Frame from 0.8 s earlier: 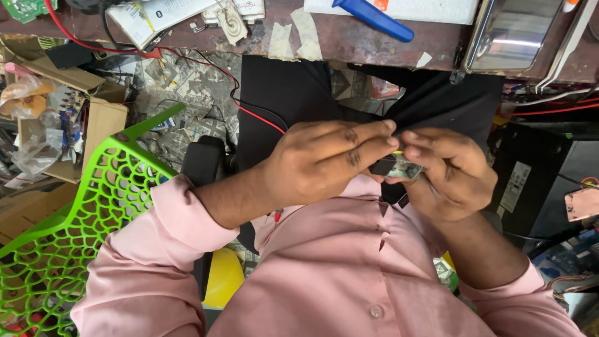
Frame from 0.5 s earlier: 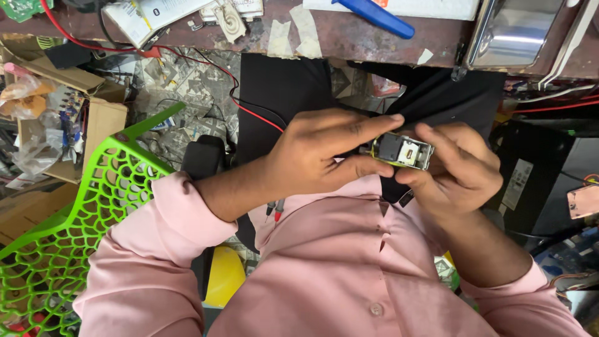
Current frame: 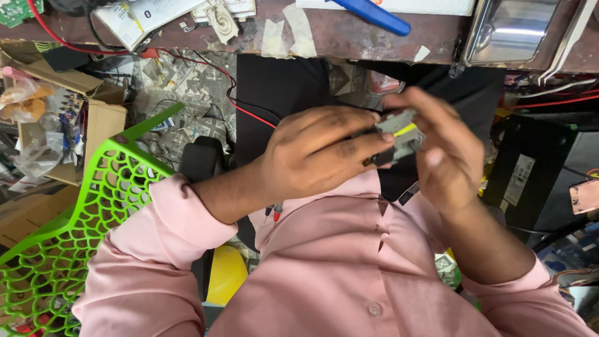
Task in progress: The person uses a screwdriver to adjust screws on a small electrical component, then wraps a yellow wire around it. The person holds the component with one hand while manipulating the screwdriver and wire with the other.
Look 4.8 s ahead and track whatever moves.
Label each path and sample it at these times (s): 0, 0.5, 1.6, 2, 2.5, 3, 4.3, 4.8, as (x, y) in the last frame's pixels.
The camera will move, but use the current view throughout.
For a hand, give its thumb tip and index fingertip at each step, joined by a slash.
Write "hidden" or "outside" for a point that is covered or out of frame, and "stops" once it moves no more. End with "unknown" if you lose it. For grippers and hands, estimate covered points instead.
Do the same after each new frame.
small metal electrical component with yellow wire: (396, 138) (394, 140) (387, 138) (398, 145) (403, 172) (404, 184) (393, 144) (393, 143)
left hand: (374, 160)/(384, 137) (378, 163)/(385, 137) (380, 156)/(370, 157) (388, 166)/(366, 169) (378, 174)/(365, 180) (383, 186)/(368, 185) (398, 178)/(385, 157) (405, 180)/(382, 155)
right hand: (424, 154)/(416, 88) (403, 143)/(384, 114) (403, 144)/(379, 100) (399, 158)/(402, 106) (404, 181)/(421, 132) (402, 202)/(417, 154) (405, 180)/(405, 95) (405, 177)/(413, 96)

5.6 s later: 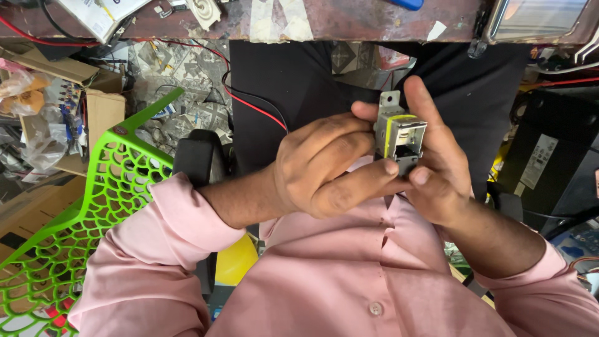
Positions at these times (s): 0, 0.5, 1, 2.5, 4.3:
small metal electrical component with yellow wire: (400, 137) (396, 132) (396, 131) (368, 103) (336, 75)
left hand: (404, 179)/(391, 162) (397, 162)/(384, 150) (399, 170)/(388, 150) (366, 98)/(366, 94) (311, 36)/(346, 67)
right hand: (417, 169)/(417, 81) (403, 171)/(418, 83) (404, 167)/(415, 80) (375, 119)/(388, 115) unknown

